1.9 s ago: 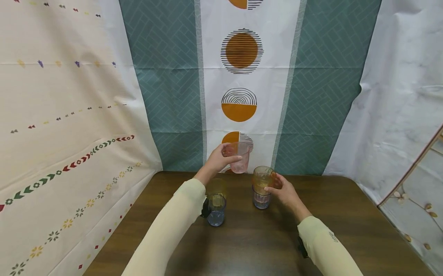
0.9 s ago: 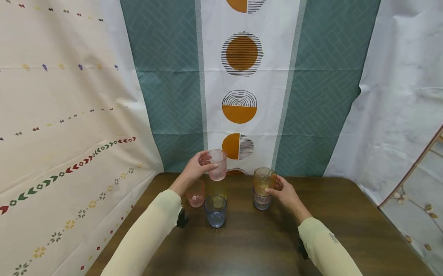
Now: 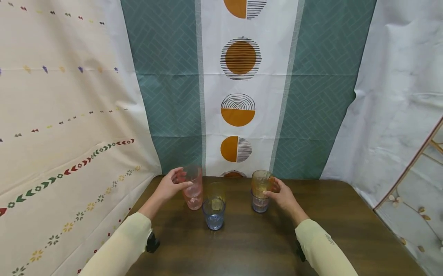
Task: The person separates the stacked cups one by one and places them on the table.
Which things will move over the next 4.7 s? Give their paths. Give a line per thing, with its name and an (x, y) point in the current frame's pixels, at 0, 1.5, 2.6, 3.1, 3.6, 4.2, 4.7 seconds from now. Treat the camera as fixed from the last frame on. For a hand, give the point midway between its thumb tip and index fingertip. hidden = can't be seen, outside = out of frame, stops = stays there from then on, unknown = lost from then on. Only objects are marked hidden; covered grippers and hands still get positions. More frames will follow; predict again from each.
pink translucent cup: (192, 182) (184, 214) stops
left hand: (184, 175) (183, 208) (178, 200) (187, 181) (212, 170) (245, 167) (255, 174)

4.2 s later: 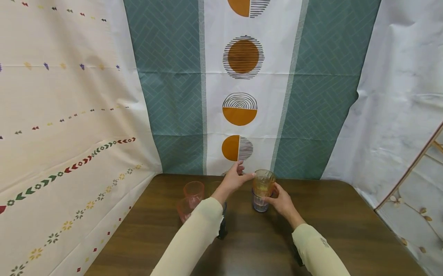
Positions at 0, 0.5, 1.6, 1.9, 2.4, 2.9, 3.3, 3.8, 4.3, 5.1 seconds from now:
yellow translucent cup: (263, 183) (263, 183) (263, 183) (263, 182) (263, 177) (262, 174) (260, 173) (250, 172) (246, 173) (223, 183)
left hand: (247, 167) (256, 174) (260, 177) (260, 176) (259, 170) (257, 166) (256, 164) (246, 164) (241, 166) (218, 176)

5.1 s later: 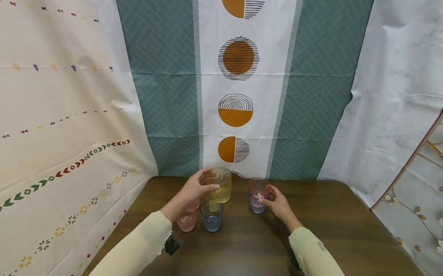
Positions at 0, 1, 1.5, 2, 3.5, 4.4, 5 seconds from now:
yellow translucent cup: (219, 185) (207, 213) (207, 225) (208, 233) (212, 241) stops
left hand: (214, 178) (198, 205) (200, 218) (202, 226) (202, 218) (234, 186) (255, 169)

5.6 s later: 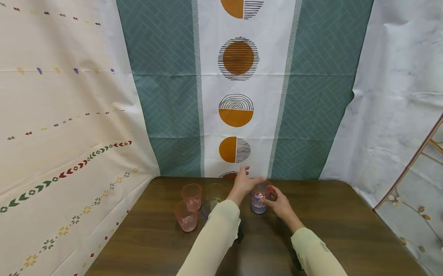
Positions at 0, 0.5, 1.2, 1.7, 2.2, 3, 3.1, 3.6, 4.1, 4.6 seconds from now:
pink translucent cup: (259, 194) (259, 194) (260, 192) (259, 189) (258, 181) (246, 174) (242, 173) (218, 176) (201, 182) (189, 192)
left hand: (255, 172) (257, 181) (259, 188) (258, 185) (254, 176) (242, 167) (238, 166) (212, 169) (194, 175) (182, 185)

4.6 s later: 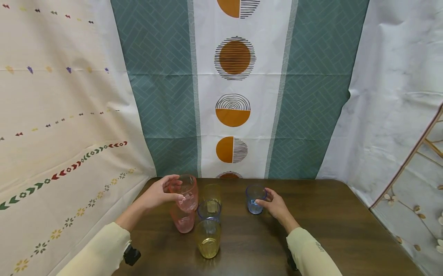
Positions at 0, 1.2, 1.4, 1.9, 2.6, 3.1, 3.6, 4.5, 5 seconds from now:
pink translucent cup: (186, 193) (168, 224) (169, 229) (172, 236) (174, 240) stops
blue translucent cup: (255, 200) (255, 200) (255, 200) (255, 200) (254, 201) (253, 202) (244, 207) (237, 217) (236, 219)
left hand: (178, 186) (161, 219) (162, 224) (165, 232) (168, 234) stops
right hand: (260, 195) (260, 195) (259, 195) (260, 195) (259, 195) (258, 196) (249, 201) (241, 212) (240, 213)

